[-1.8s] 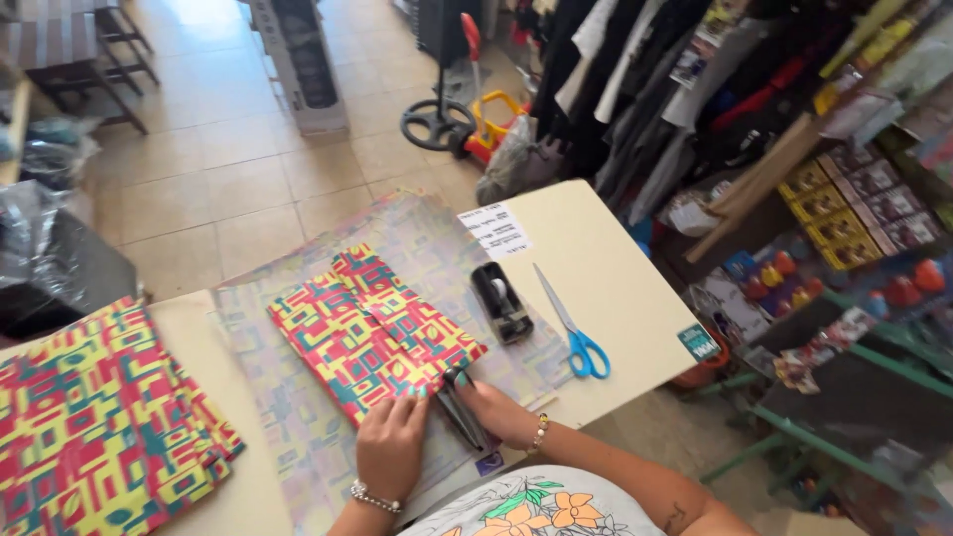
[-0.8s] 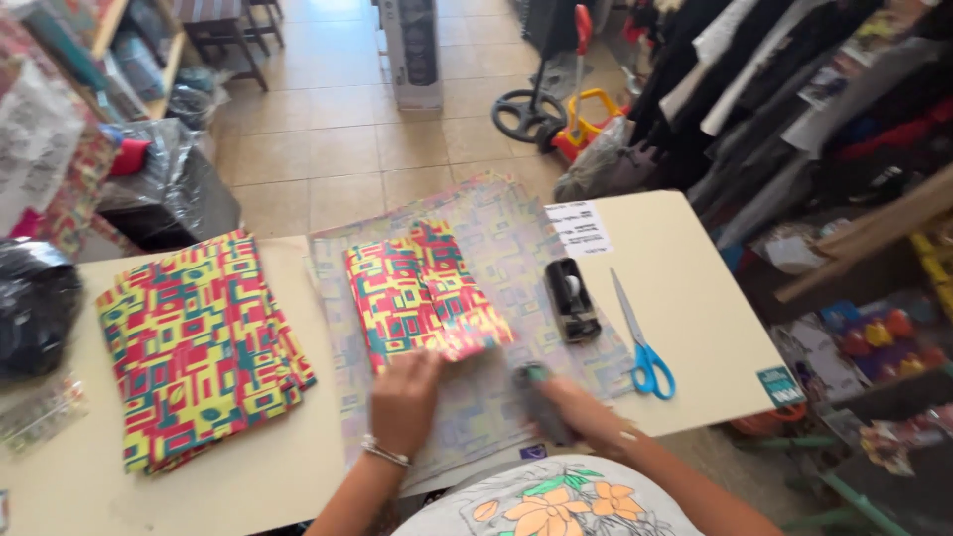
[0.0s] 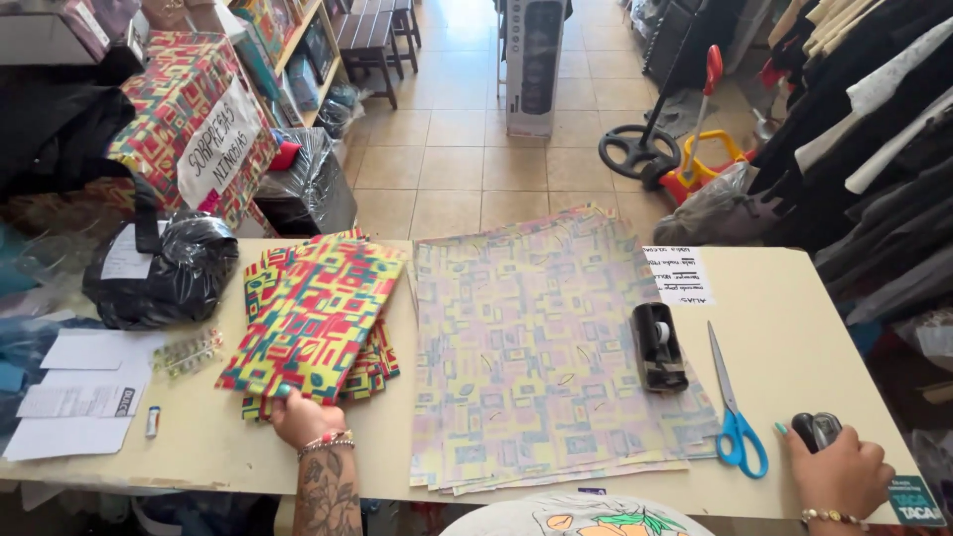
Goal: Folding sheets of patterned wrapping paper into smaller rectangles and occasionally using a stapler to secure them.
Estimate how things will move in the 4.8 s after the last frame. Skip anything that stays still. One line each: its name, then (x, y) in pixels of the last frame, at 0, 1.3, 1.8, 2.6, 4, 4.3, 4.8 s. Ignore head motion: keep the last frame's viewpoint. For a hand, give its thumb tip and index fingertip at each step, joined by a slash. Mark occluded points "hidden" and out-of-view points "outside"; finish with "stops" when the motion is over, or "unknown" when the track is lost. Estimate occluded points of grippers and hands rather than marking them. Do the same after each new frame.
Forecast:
black tape dispenser: (658, 347) (684, 335) (721, 342) stops
sheet of patterned wrapping paper: (539, 354) (539, 354) (547, 339) (568, 339) (581, 336) (573, 338) (561, 337)
left hand: (291, 385)/(287, 387) (434, 423)/(405, 422) (414, 408)/(410, 391) (536, 446)/(536, 409) (522, 414)/(528, 366) (518, 416)/(524, 371) (517, 405)/(524, 363)
right hand: (787, 427)/(843, 445) (668, 361)/(702, 337) (706, 363)/(746, 339) (529, 391)/(532, 372) (546, 391)/(547, 376) (495, 350)/(484, 329) (474, 261)/(469, 244)

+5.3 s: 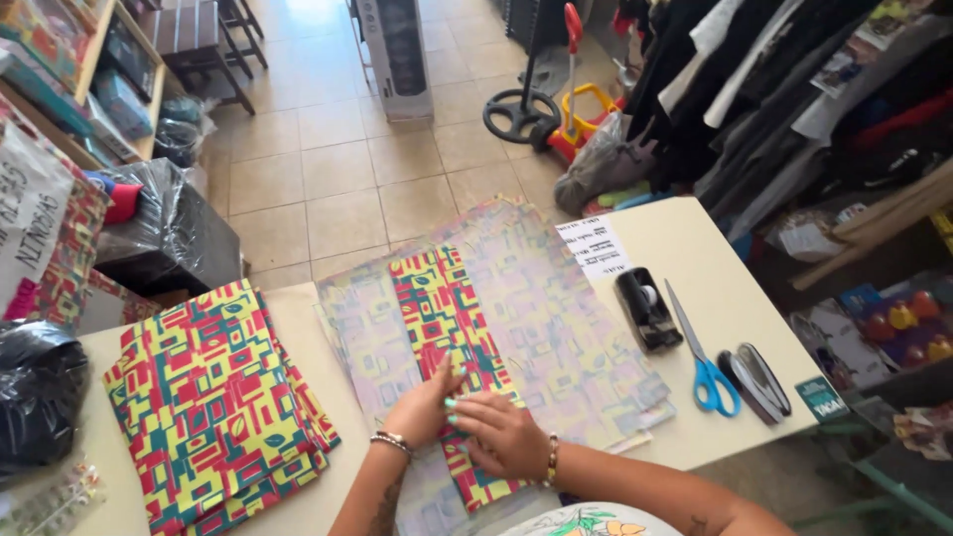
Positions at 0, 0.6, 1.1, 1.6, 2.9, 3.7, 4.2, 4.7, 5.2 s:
sheet of patterned wrapping paper: (514, 354) (515, 352) (505, 353) (480, 361) stops
left hand: (450, 407)/(449, 352) (455, 407)/(458, 359) (486, 439)/(475, 385) (498, 438)/(505, 389) (523, 423)/(521, 388) (527, 401)/(520, 368) (524, 399)/(520, 362) (532, 403)/(517, 366) (536, 405)/(518, 367)
right hand: (463, 447)/(452, 427) outside/(491, 533) (601, 390)/(610, 385) (547, 451)/(546, 431) (527, 414)/(521, 356) (511, 359)/(498, 307) (476, 297)/(469, 251) (474, 314)/(466, 265) (462, 295)/(460, 245)

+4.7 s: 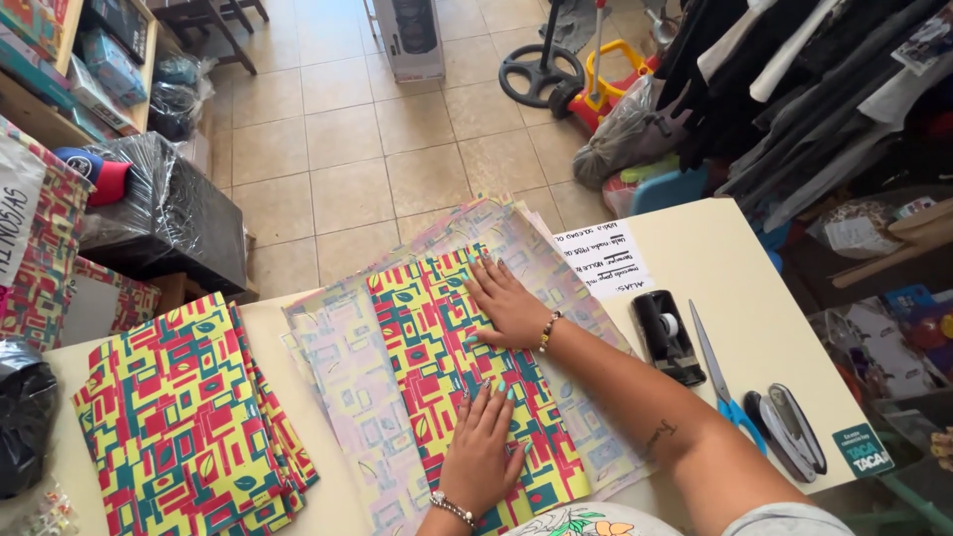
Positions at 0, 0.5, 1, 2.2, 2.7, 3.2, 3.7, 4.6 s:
black tape dispenser: (667, 338) (667, 338) (667, 338) (667, 338) (667, 334) (624, 352) (597, 377) (598, 376)
sheet of patterned wrapping paper: (474, 384) (475, 390) (474, 383) (471, 393) (474, 396) (477, 406) (481, 392) (481, 392)
left hand: (530, 444)/(515, 399) (533, 447)/(515, 401) (507, 381)/(513, 379) (506, 296)/(507, 263) (505, 316)/(515, 295) (520, 448)/(517, 401) (612, 450)/(613, 349) (636, 448)/(636, 432)
right hand: (469, 336)/(462, 279) (457, 316)/(456, 256) (484, 335)/(490, 289) outside/(592, 491) (667, 375)/(700, 346) (615, 400)/(662, 357) (610, 391)/(620, 398) (631, 436)/(631, 446)

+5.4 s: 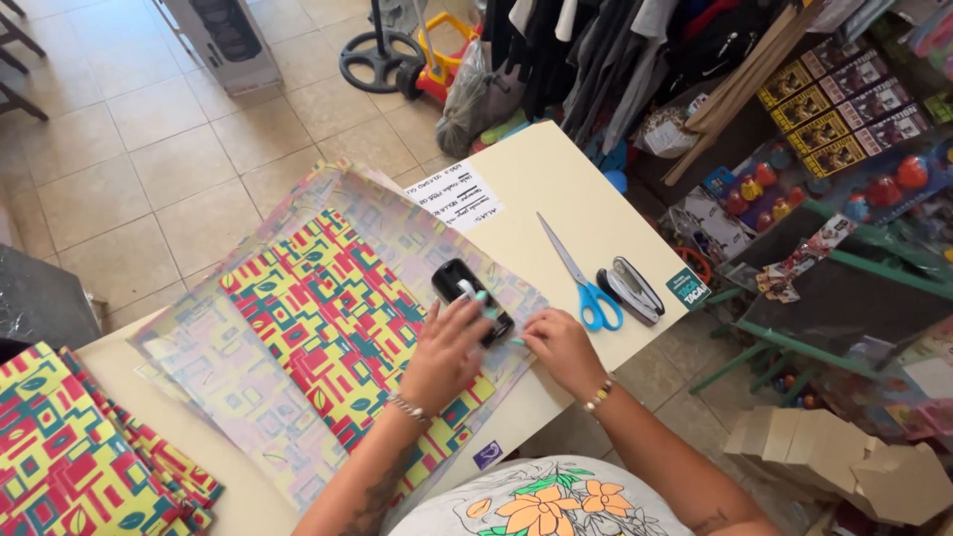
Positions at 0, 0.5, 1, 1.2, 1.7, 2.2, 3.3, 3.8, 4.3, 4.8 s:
sheet of patterned wrapping paper: (351, 335) (335, 355) (324, 357) (326, 356) (330, 357) (341, 353) (341, 353) (328, 363) (331, 354) (329, 355)
left hand: (482, 349)/(487, 322) (404, 415)/(409, 365) (406, 422)/(399, 362) (407, 419)/(415, 383) (408, 415)/(415, 384) (491, 347)/(480, 315) (414, 352)/(398, 309) (368, 373)/(343, 312) (369, 368)/(363, 326) (373, 370)/(360, 320)
right hand: (522, 338)/(524, 339) (449, 395)/(439, 376) (422, 391)/(432, 376) (418, 393)/(435, 376) (446, 404)/(470, 381) (493, 310)/(499, 318) (489, 360)/(489, 357) (367, 341)/(368, 295) (372, 340)/(386, 318) (356, 351)/(405, 323)

